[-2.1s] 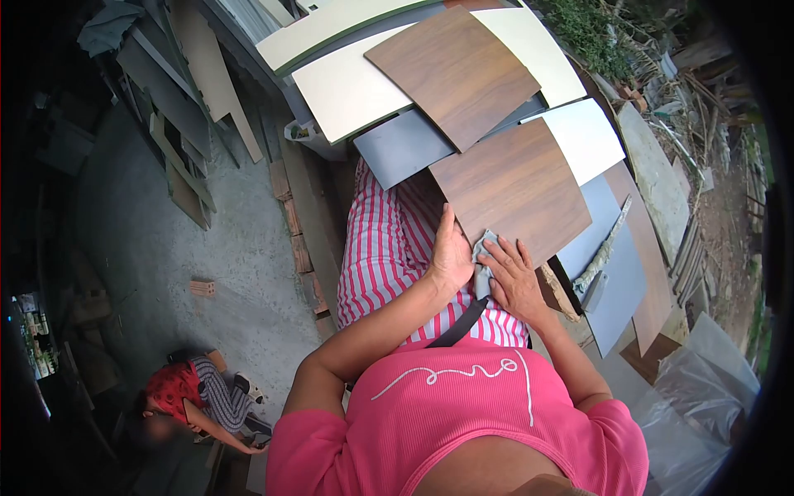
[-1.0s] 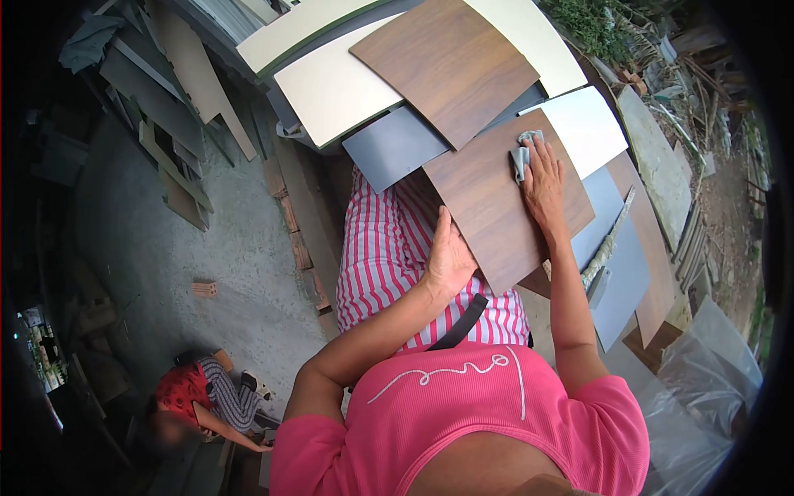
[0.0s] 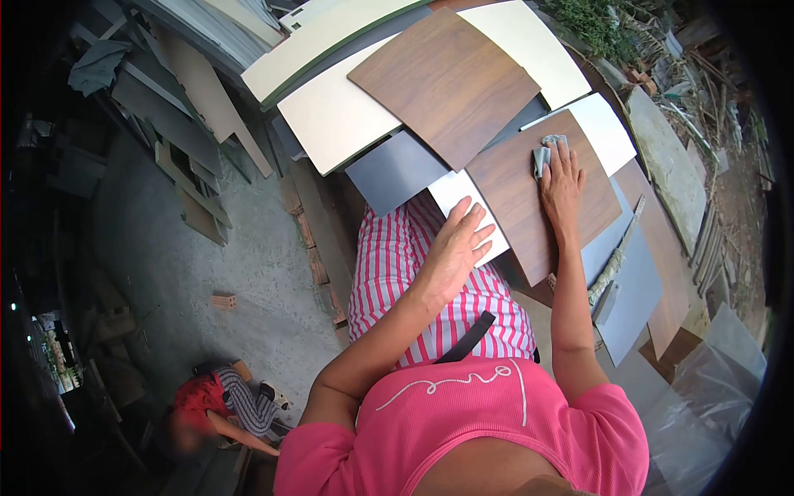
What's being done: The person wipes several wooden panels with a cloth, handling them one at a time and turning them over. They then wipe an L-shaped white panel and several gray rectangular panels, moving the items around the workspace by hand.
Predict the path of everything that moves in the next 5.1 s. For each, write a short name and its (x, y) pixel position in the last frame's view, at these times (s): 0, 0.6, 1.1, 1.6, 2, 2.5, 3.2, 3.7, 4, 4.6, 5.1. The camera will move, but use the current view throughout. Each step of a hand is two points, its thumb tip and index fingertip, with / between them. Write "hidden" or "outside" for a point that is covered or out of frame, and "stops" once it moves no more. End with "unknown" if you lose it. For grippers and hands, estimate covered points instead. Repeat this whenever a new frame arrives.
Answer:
gray-blue cloth: (543, 155) (523, 121) (518, 119) (531, 159) (564, 195) (425, 180) (499, 92) (548, 203) (463, 192) (563, 182) (578, 209)
brown wood-grain panel: (542, 195) (528, 249) stops
brown wood-grain panel with ring stain: (444, 83) (444, 83) (445, 88) (460, 114) (485, 166) (488, 161) (474, 174) (491, 171) (494, 169) (496, 177) (514, 197)
left hand: (471, 206)/(470, 201) (399, 141)/(405, 140) (398, 143)/(406, 140) (406, 159)/(426, 153) (446, 208)/(460, 205) (417, 202)/(451, 195) (460, 217)/(470, 222) (466, 220)/(475, 229) (459, 217)/(476, 219) (435, 217)/(462, 192) (482, 231)/(503, 223)
right hand: (546, 166)/(552, 145) (530, 116)/(522, 110) (523, 113)/(515, 107) (536, 152)/(528, 150) (571, 193)/(570, 187) (441, 207)/(425, 178) (500, 88)/(505, 67) (550, 209)/(561, 185) (473, 197)/(464, 168) (565, 187)/(575, 167) (588, 205)/(588, 193)

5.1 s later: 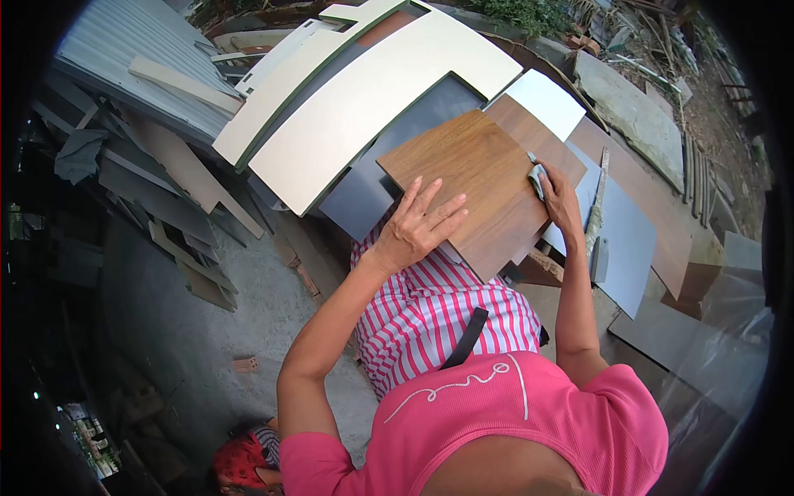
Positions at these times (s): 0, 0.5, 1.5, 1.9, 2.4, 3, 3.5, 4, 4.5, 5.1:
gray-blue cloth: (537, 180) (575, 191) (398, 226) (365, 206) (440, 122) (510, 181) (438, 198) (378, 167) (451, 252) (537, 176)
brown wood-grain panel with ring stain: (471, 188) (498, 200) (435, 191) (432, 193) (429, 197) (428, 192) (427, 190) (429, 192) (431, 179) (463, 197)
left hand: (446, 226)/(462, 213) (452, 235)/(456, 217) (376, 219)/(394, 209) (370, 218)/(383, 201) (388, 216)/(397, 203) (384, 216)/(395, 204) (384, 218)/(397, 205) (381, 217)/(398, 200) (384, 212)/(402, 197) (427, 229)/(428, 215)
right hand: (544, 173)/(543, 162) (581, 168)/(568, 163) (410, 238)/(394, 217) (375, 204)/(356, 187) (447, 123)/(442, 103) (515, 197)/(513, 172) (447, 231)/(426, 208) (391, 179)/(377, 159) (470, 262)/(460, 263) (547, 173)/(546, 168)

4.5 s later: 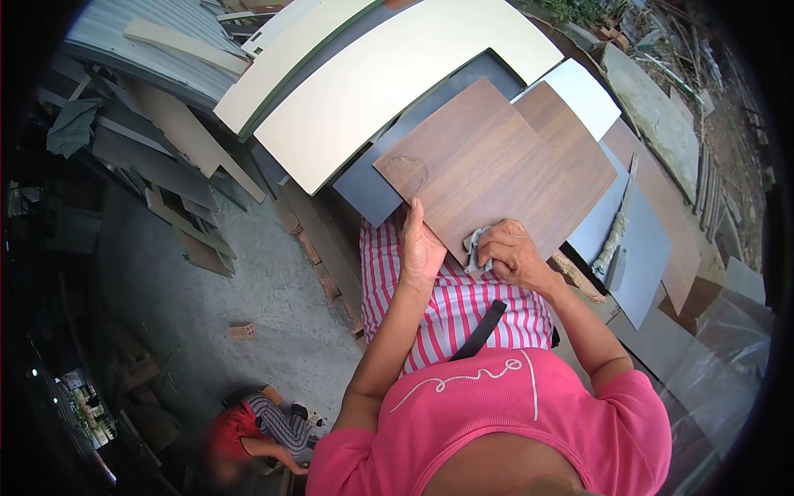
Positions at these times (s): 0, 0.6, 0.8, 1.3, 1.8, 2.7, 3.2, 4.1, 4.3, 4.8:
gray-blue cloth: (476, 248) (571, 176) (578, 179) (580, 168) (572, 134) (576, 122) (574, 116) (334, 129) (284, 170) (423, 49)
brown wood-grain panel with ring stain: (464, 167) (495, 190) (524, 207) (533, 209) (542, 176) (540, 165) stops
left hand: (409, 198)/(428, 182) (454, 221)/(454, 204) (484, 230)/(485, 216) (498, 250)/(505, 252) (502, 211)/(508, 220) (502, 178)/(509, 216) (497, 175)/(513, 213) (284, 197)/(295, 190) (279, 187)/(298, 168) (347, 152)/(307, 137)
right hand: (495, 260)/(485, 261) (583, 175)/(581, 169) (588, 176)/(588, 170) (588, 167)/(588, 162) (580, 131)/(582, 128) (584, 120)/(587, 118) (582, 115)/(584, 112) (343, 122)/(337, 110) (300, 183)/(282, 169) (425, 50)/(428, 32)

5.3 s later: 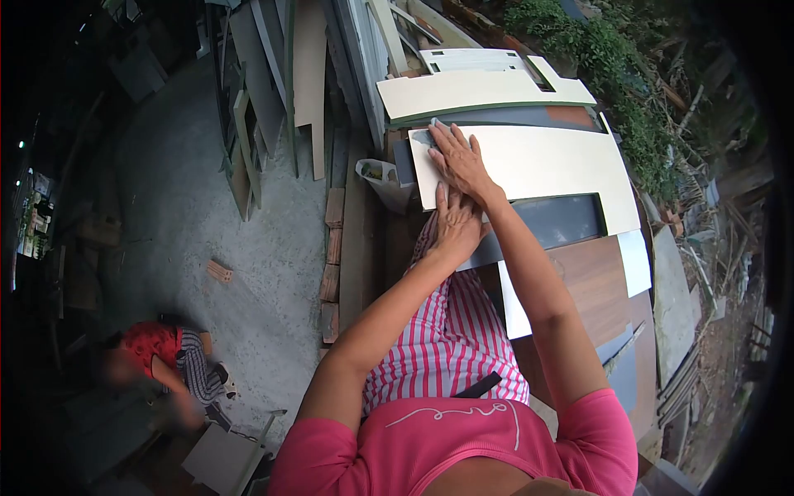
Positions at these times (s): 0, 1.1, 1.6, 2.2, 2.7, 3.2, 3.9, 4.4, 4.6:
gray-blue cloth: (435, 128) (527, 125) (594, 132) (592, 151) (588, 160) (630, 209) (595, 176) (599, 211) (606, 239)
left hand: (490, 220)/(482, 186) (514, 181)/(508, 153) stops
right hand: (432, 152)/(433, 128) (534, 140)/(533, 121) (596, 141)/(602, 130) (584, 159)/(599, 153) (581, 171)/(595, 162) (623, 215)/(636, 212) (586, 187)/(601, 174) (608, 226)/(608, 206) (608, 248)/(610, 232)

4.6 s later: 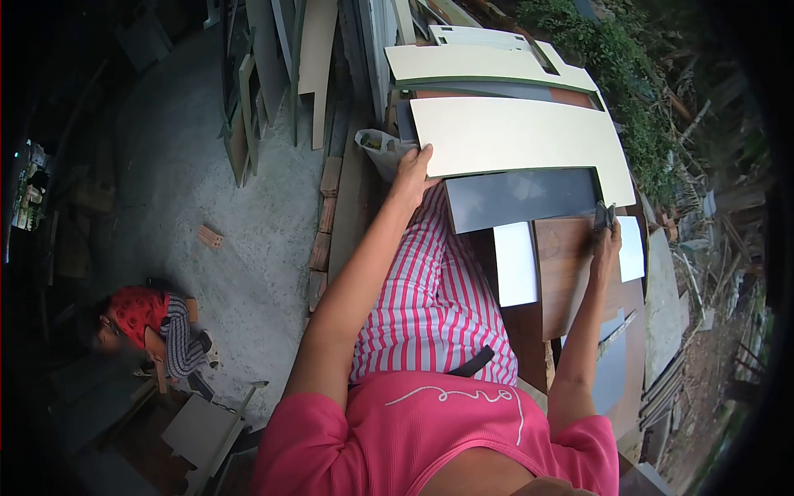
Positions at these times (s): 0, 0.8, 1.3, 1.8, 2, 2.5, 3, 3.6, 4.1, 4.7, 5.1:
gray-blue cloth: (604, 217) (557, 215) (560, 251) hidden hidden hidden (561, 296) (550, 261) (461, 229) (619, 202) (391, 214)
L-shaped white panel: (524, 136) (535, 158) (550, 196) (600, 249) (622, 297) (614, 301) (541, 220) (518, 218) (520, 214) (513, 217) (514, 217)
left hand: (431, 143)/(435, 146) (475, 181)/(476, 184) (474, 271)/(479, 211) (539, 303)/(564, 297) (555, 349)/(584, 346) (525, 360)/(557, 313) (452, 245)/(454, 236) (414, 227)/(427, 230) (397, 226)/(423, 220) (405, 230)/(423, 225) (389, 234)/(400, 220)
right hand: (606, 226)/(608, 211) (588, 193)/(560, 187) (575, 213)/(561, 205) (636, 265)/(618, 250) (666, 307)/(648, 289) (671, 297)/(648, 283) (585, 278)/(564, 277) (549, 253)/(551, 245) (457, 256)/(461, 225) (611, 206)/(619, 200) (391, 241)/(385, 212)

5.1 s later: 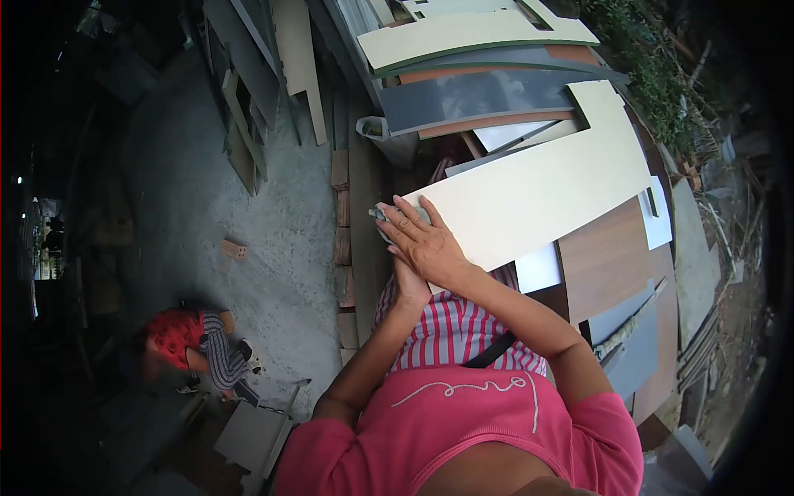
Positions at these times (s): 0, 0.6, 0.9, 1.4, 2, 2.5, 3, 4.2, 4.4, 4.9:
gray-blue cloth: (387, 219) (599, 153) (538, 168) (597, 131) (579, 95) (613, 82) (645, 138) (604, 154) (588, 170) (641, 146)
L-shaped white panel: (527, 192) (521, 196) (530, 196) (529, 195) (536, 196) (541, 188) (549, 180) (538, 193) stops
left hand: (390, 237)/(403, 219) (403, 224)/(430, 214) (415, 224)/(432, 219) (418, 223)/(433, 219) (420, 222)/(434, 220) (412, 227)/(427, 221) (415, 225)/(427, 220) (419, 223)/(434, 218) stops
right hand: (392, 247)/(380, 219) (582, 164)/(600, 151) (543, 195)/(541, 167) (586, 159)/(594, 134) (585, 106)/(587, 101) (613, 88)/(618, 86) (649, 147)/(653, 146) (603, 162)/(608, 160) (589, 180)/(596, 179) (638, 151)/(647, 151)

